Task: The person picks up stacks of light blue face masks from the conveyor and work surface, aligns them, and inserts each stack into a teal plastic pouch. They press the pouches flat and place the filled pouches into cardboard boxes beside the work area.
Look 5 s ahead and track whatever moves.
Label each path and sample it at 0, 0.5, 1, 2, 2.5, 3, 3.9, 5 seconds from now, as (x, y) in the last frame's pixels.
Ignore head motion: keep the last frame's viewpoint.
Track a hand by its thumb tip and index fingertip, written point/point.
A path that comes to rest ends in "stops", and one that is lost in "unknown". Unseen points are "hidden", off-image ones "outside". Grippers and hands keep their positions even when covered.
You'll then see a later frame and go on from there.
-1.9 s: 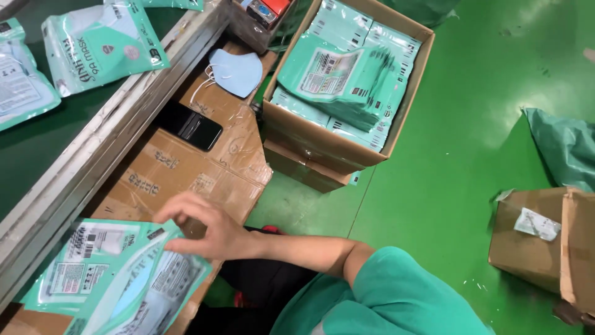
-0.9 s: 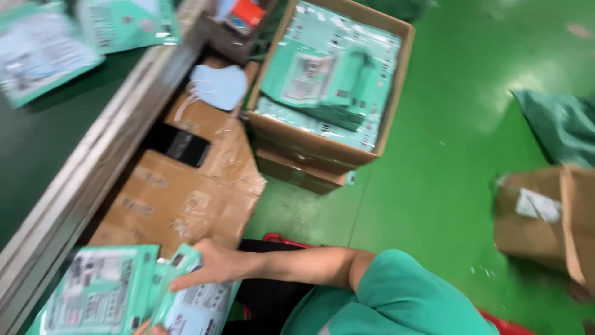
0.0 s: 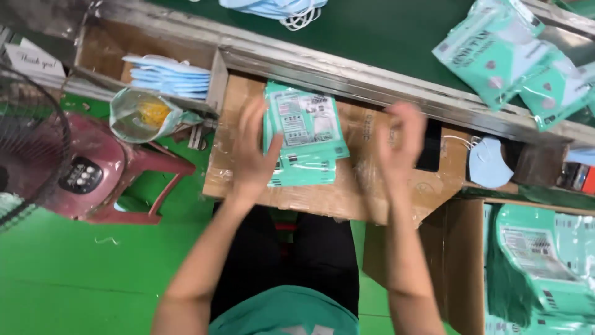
teal plastic mask pouch: (305, 123) (305, 123) (305, 123) (305, 123) (308, 119) (306, 113) (313, 108) (338, 198)
stack of light blue masks: (279, 7) outside (427, 170) (400, 179) (393, 172) (334, 158) (334, 156) hidden
left hand: (282, 130)/(264, 97) outside (397, 174)/(413, 130) (382, 192)/(382, 154) (318, 147)/(322, 143) (316, 138)/(318, 135) (316, 159)/(310, 144) (311, 182)/(308, 173)
right hand: (391, 125)/(396, 110) (384, 159)/(389, 151) (399, 173)/(426, 152) (381, 195)/(416, 173) (412, 176)/(416, 165) (351, 146)/(352, 136) (347, 167)/(347, 154) (391, 177)/(391, 169)

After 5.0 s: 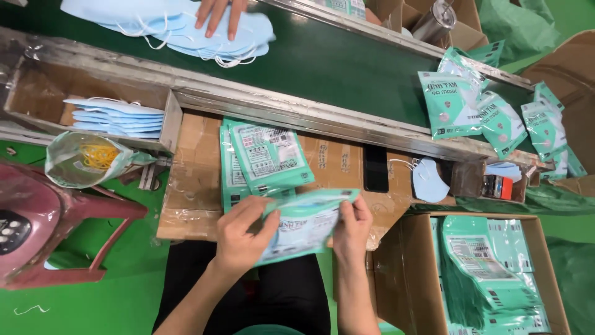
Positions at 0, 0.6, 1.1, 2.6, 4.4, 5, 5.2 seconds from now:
teal plastic mask pouch: (299, 226) (301, 235) (431, 107) (430, 95) stops
teal plastic mask pouch: (270, 156) (270, 156) (270, 156) (249, 148) (247, 165) stops
stack of light blue masks: hidden hidden hidden hidden (182, 25) (263, 78) (333, 170)
left hand: (274, 212)/(271, 203) (292, 227)/(289, 221) (230, 199)/(204, 168) (221, 163)/(208, 151) (271, 174)/(274, 143) (280, 88)/(280, 78) (344, 180)/(350, 173)
right hand: (343, 203)/(342, 195) (326, 218)/(327, 215) (406, 130)/(424, 122) (285, 160)/(286, 153) (319, 173)/(310, 160) (318, 169)/(326, 153) (343, 169)/(354, 158)

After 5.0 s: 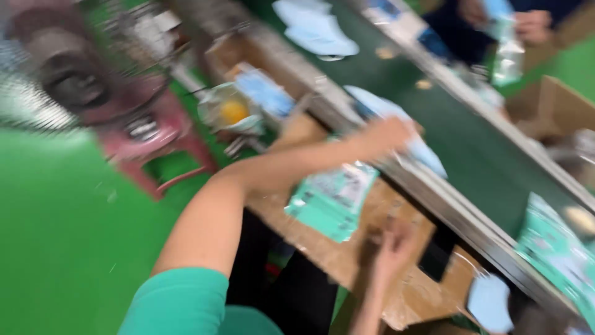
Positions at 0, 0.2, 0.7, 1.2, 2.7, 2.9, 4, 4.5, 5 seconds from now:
teal plastic mask pouch: (342, 188) (342, 188) (342, 188) (342, 188) (361, 189) (367, 203) (352, 218) (337, 239) (323, 255)
stack of light blue masks: (398, 128) (409, 242) (383, 270) (391, 296) (343, 237) (361, 241) hidden hidden hidden
left hand: (404, 144)/(409, 137) (413, 257)/(423, 255) (385, 293)/(397, 244) (374, 300)/(390, 264) (353, 210)/(356, 208) (351, 243)/(358, 239) (343, 281)/(349, 275) (333, 218)/(337, 210) (338, 235)/(341, 232)
right hand: (389, 230)/(404, 222) (409, 247)/(427, 245) (336, 231)/(360, 220) (395, 298)/(426, 291) (358, 236)/(364, 235) (369, 241)/(378, 239) (362, 254)/(366, 249) (384, 262)/(397, 258) (365, 258)/(368, 259)

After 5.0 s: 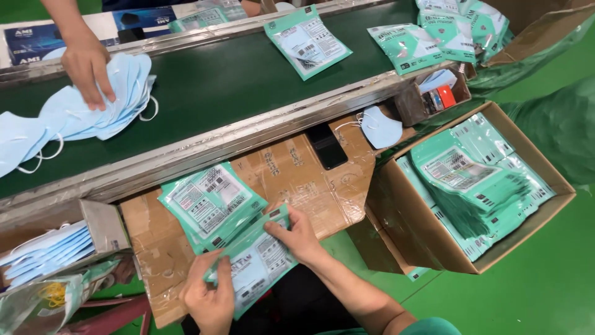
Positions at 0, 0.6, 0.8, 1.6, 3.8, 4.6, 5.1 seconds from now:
teal plastic mask pouch: (253, 262) (248, 279) (246, 283) (197, 289) (239, 74) stops
stack of light blue masks: hidden hidden hidden hidden hidden (35, 157) (54, 118)
left hand: (224, 257)/(222, 252) (246, 276)/(240, 273) (251, 276)/(244, 273) (158, 290)/(156, 282) unknown
right hand: (265, 227)/(269, 222) (268, 259)/(265, 252) (262, 265)/(260, 257) (280, 236)/(274, 225) (266, 182)/(265, 169) (258, 189)/(258, 176) (260, 185)/(258, 175)

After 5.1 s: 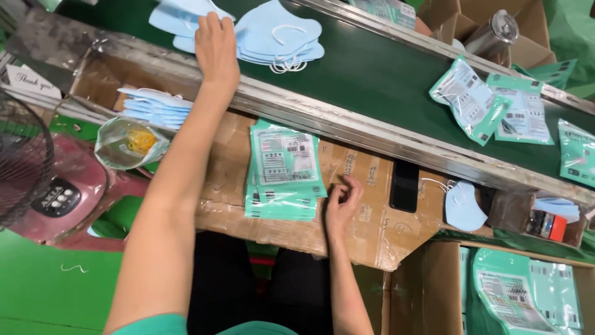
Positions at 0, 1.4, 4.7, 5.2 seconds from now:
teal plastic mask pouch: (288, 160) (288, 160) (356, 227) (349, 246)
stack of light blue masks: (251, 33) (364, 227) hidden hidden
left hand: (231, 42)/(230, 24) (347, 245)/(347, 195) unknown
right hand: (339, 187)/(344, 177) (350, 238)/(392, 214) (336, 226)/(349, 211) (330, 225)/(327, 223)

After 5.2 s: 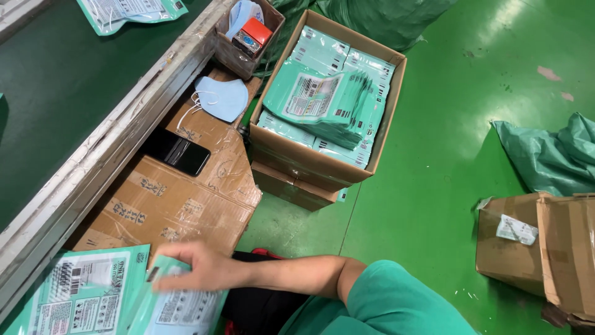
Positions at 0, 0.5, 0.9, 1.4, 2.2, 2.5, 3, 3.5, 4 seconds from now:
teal plastic mask pouch: (177, 302) outside outside outside stops
teal plastic mask pouch: (86, 292) (86, 292) (86, 292) (86, 292) (86, 292) (86, 292) (86, 292) (58, 286) (34, 334)
stack of light blue masks: hidden hidden outside outside (181, 213) (186, 213) (189, 201) (158, 218) (152, 285)
right hand: (161, 285)/(161, 283) (177, 316)/(167, 300) (128, 152)/(115, 141) (156, 222)/(145, 219) (196, 214)/(186, 160) (197, 225)/(186, 164) (220, 190)/(212, 175) (176, 192)/(167, 183) (152, 256)/(151, 247)

